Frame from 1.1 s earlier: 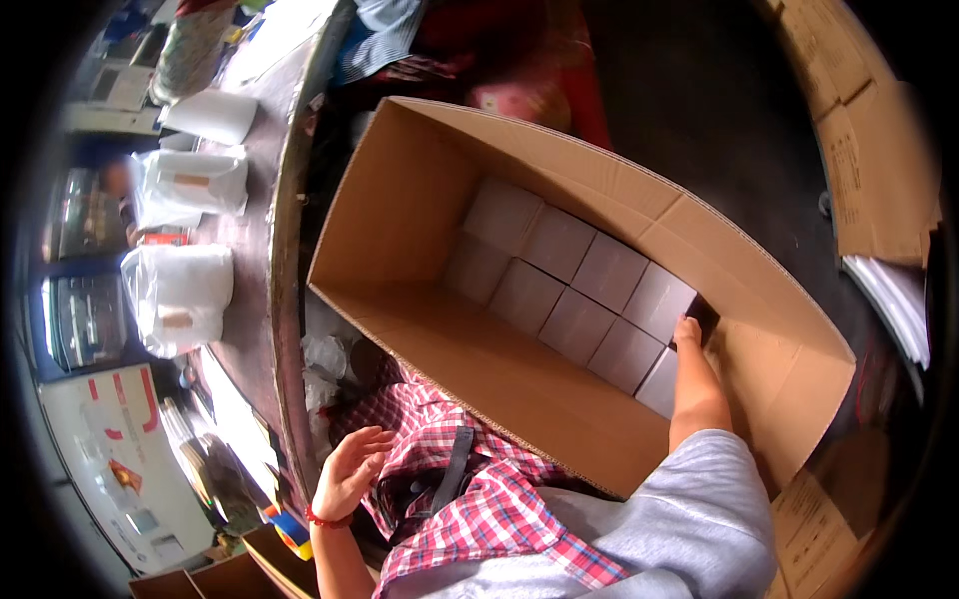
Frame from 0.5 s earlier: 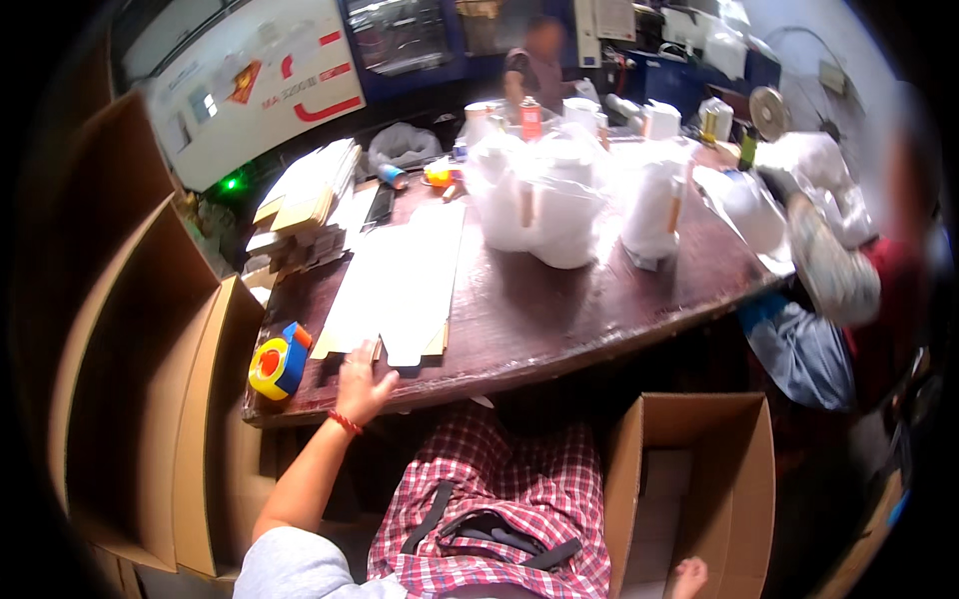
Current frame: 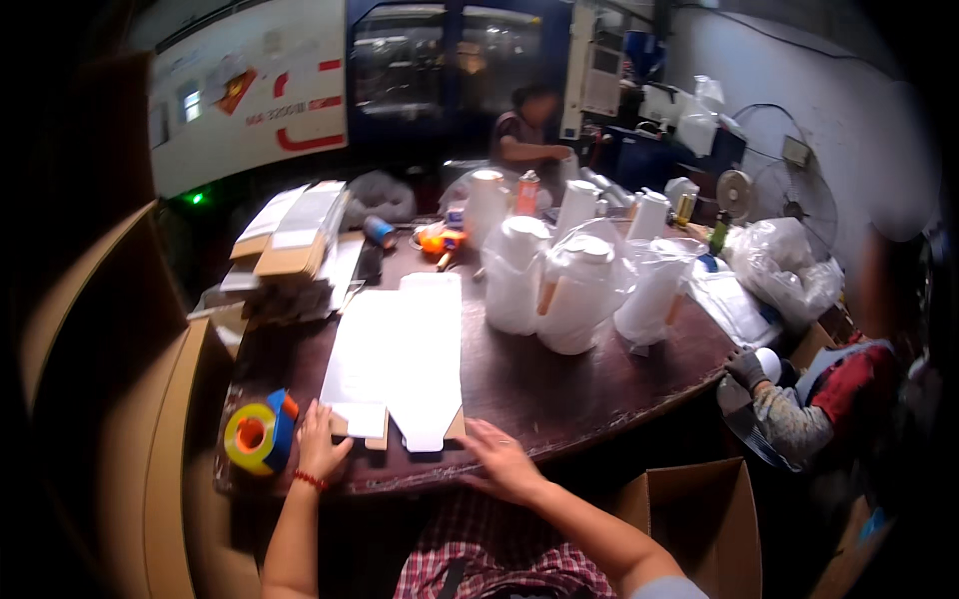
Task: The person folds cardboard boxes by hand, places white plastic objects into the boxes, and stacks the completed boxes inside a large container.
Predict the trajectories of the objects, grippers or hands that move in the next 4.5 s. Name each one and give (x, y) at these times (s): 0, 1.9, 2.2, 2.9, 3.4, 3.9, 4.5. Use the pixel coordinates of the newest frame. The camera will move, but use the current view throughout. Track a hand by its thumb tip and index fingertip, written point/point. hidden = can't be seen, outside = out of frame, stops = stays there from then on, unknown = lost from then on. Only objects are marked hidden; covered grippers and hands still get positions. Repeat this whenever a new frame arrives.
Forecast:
white cardboard product box: (397, 359) (497, 493) (478, 481) (468, 544) (488, 545) (431, 461) (475, 489)
left hand: (348, 442)/(326, 407) (379, 441)/(369, 408) (411, 510)/(426, 475) outside/(341, 488) outside/(507, 550) (293, 331)/(297, 358) (434, 422)/(416, 376)
right hand: (465, 474)/(459, 435) (650, 418)/(659, 412) (556, 374)/(545, 350) (530, 520)/(497, 509) (518, 481)/(485, 449) (556, 466)/(562, 418) (558, 486)/(551, 458)

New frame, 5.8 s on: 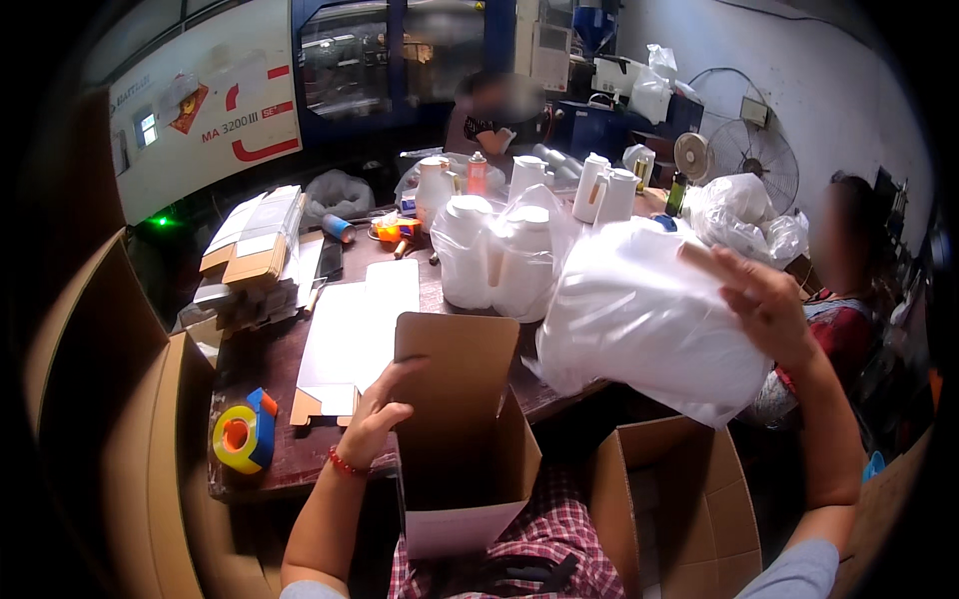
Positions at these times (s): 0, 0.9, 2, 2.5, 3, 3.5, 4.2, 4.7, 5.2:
white cardboard product box: (462, 449) (430, 456) (459, 481) (443, 470) (445, 472) (436, 478) (420, 489) (396, 501) (399, 497)
white plastic jug in a bag: (652, 322) (443, 479) hidden hidden hidden hidden hidden hidden hidden
left hand: (406, 413)/(425, 368) (368, 420)/(381, 375) (440, 542)/(437, 479) (423, 533)/(429, 482) (421, 517)/(430, 481) (407, 525)/(424, 497) (376, 466)/(370, 435) (333, 469)/(343, 454) (312, 483)/(324, 468)
right hand: (722, 294)/(713, 246) (502, 378)/(487, 353) (527, 494)/(510, 460) (483, 531)/(470, 484) (478, 515)/(463, 472) (478, 542)/(450, 492) (468, 531)/(475, 467) (461, 550)/(459, 517) (489, 503)/(486, 494)

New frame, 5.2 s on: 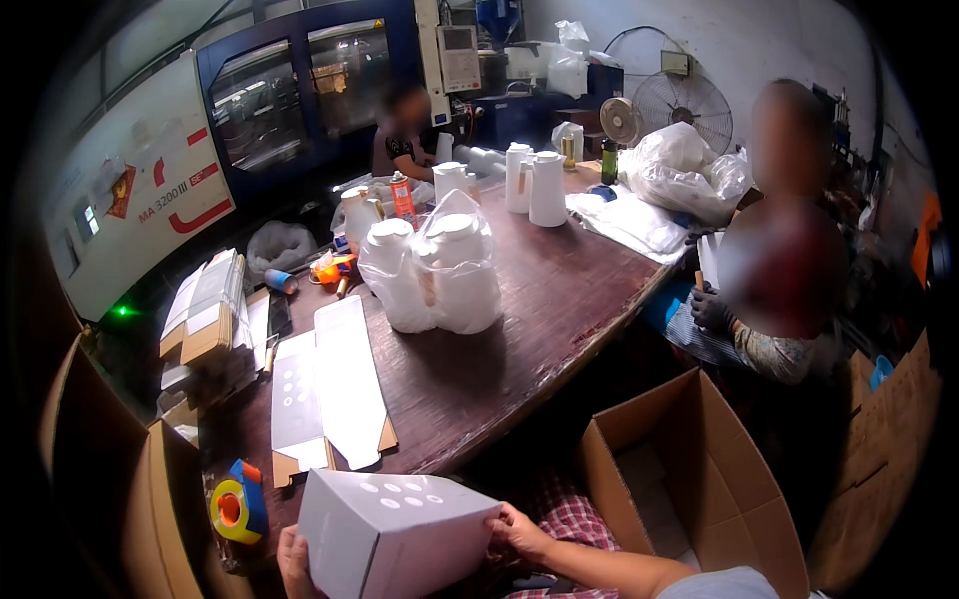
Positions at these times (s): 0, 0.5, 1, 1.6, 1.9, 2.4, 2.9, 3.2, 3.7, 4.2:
white cardboard product box: (393, 536) (412, 536) (612, 486) (695, 554) (705, 575) outside outside (672, 581) (669, 594) (700, 591)
left hand: (304, 541)/(313, 524) (329, 554)/(334, 532) (553, 508)/(516, 433) (683, 538)/(694, 493) (668, 560)/(694, 529) outside/(677, 576) (687, 590)/(708, 573) (668, 564)/(691, 540) (625, 545)/(636, 520) (624, 545)/(630, 523)
right hand: (486, 520)/(481, 511) (500, 501)/(492, 493) (711, 444)/(695, 436) (742, 564)/(732, 562) (751, 587)/(748, 593) outside outside (715, 588)/(705, 596) (691, 597)/outside (694, 595)/outside

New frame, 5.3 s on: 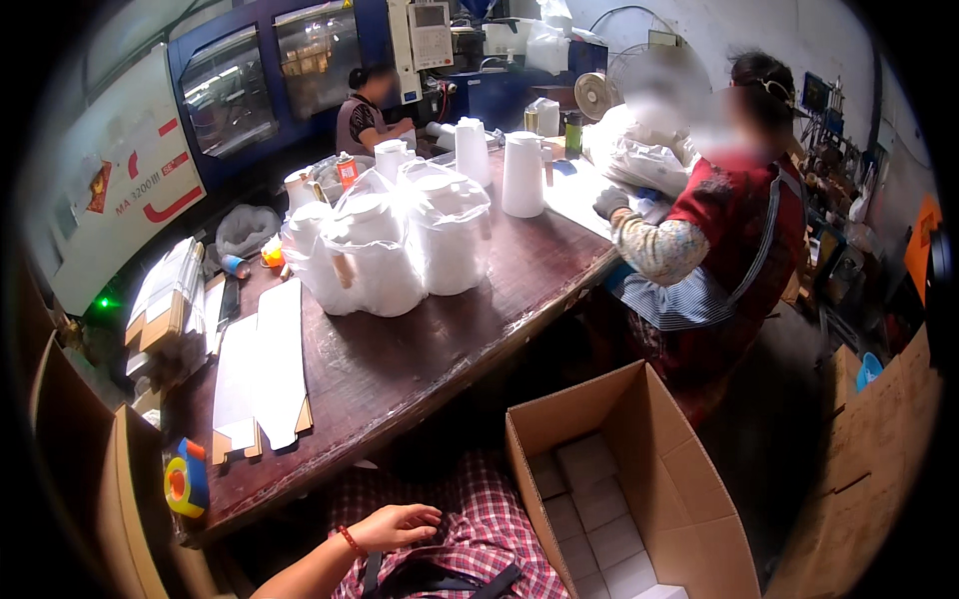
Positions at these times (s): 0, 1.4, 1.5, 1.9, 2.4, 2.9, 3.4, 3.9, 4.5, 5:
white cardboard product box: (259, 371) (259, 371) (259, 371) (259, 371) (259, 371) (260, 376) (174, 335) (186, 373) (267, 447) (250, 485)
left hand: (434, 531)/(440, 515) (375, 502)/(353, 480) (373, 500)/(352, 480) (369, 498)/(352, 489) (266, 460)/(247, 437) (249, 434)/(227, 428) (138, 359)/(114, 340) unknown
right hand: outside (568, 496)/(576, 478) (570, 498)/(576, 481) (578, 493)/(579, 479) (618, 437)/(609, 432) (332, 440)/(322, 401) (247, 402)/(230, 321) (213, 242)/(243, 200) (248, 326)/(256, 290) (230, 383)/(221, 370)

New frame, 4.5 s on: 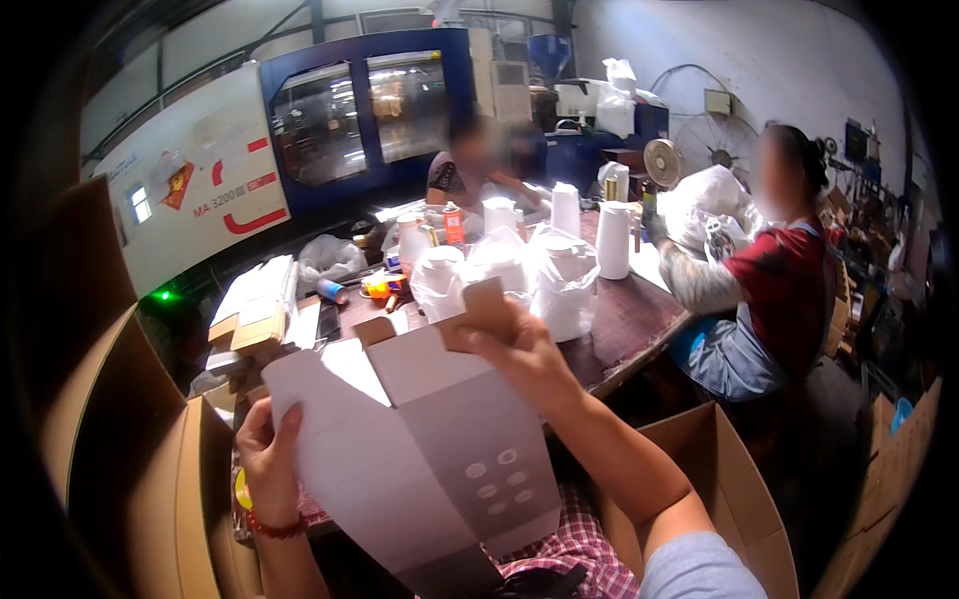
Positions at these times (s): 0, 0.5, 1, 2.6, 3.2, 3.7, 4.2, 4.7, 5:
white cardboard product box: (427, 449) (410, 485) (428, 509) (406, 453) (408, 449) (466, 521) (452, 557) (421, 482) (439, 493)
white plastic jug in a bag: (565, 285) (565, 285) (565, 285) (565, 285) (607, 301) (520, 262) (434, 410) (424, 508) (457, 534)
left hand: (292, 412)/(291, 394) (278, 450)/(304, 399) (413, 537)/(369, 454) (352, 446)/(350, 423) (348, 438)/(357, 406) (391, 430)/(409, 402) (364, 456)/(385, 428) (343, 452)/(362, 416) (412, 493)/(381, 441)
right hand: (468, 337)/(464, 309) (416, 387)/(394, 376) (417, 438)/(384, 405) (594, 298)/(601, 292) (634, 274)/(641, 284) (575, 216)/(553, 221) (454, 328)/(436, 336) (507, 437)/(495, 400) (501, 557)/(469, 510)

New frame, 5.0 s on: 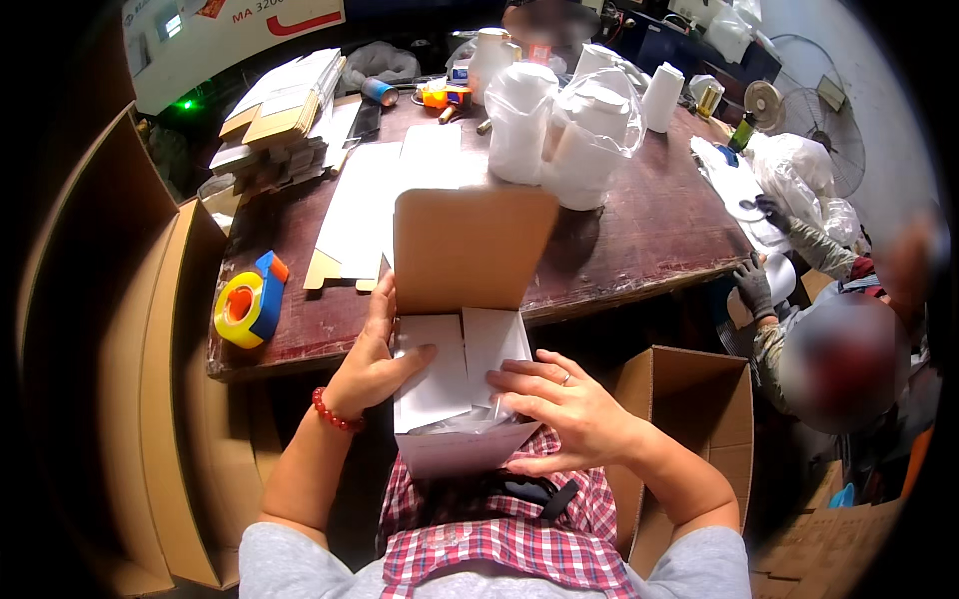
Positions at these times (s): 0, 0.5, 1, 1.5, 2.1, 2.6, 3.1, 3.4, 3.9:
white cardboard product box: (465, 359) (510, 385) (499, 388) (486, 386) (456, 393) (830, 419) (669, 428) (647, 401) (651, 406)
left hand: (430, 351)/(408, 273) (431, 459)/(445, 382) (409, 425)/(427, 382) (391, 426)/(414, 411) (367, 335)/(367, 291) (767, 376)/(766, 318) (672, 422)/(685, 394) (584, 378)/(596, 365) (442, 371)/(442, 339)
right hand: (516, 464)/(500, 396) (517, 448)/(504, 396) (485, 424)/(480, 367) (480, 448)/(467, 407) (458, 459)/(493, 392) (780, 464)/(790, 431) (672, 453)/(661, 429) (641, 431)/(634, 423) (656, 442)/(653, 436)

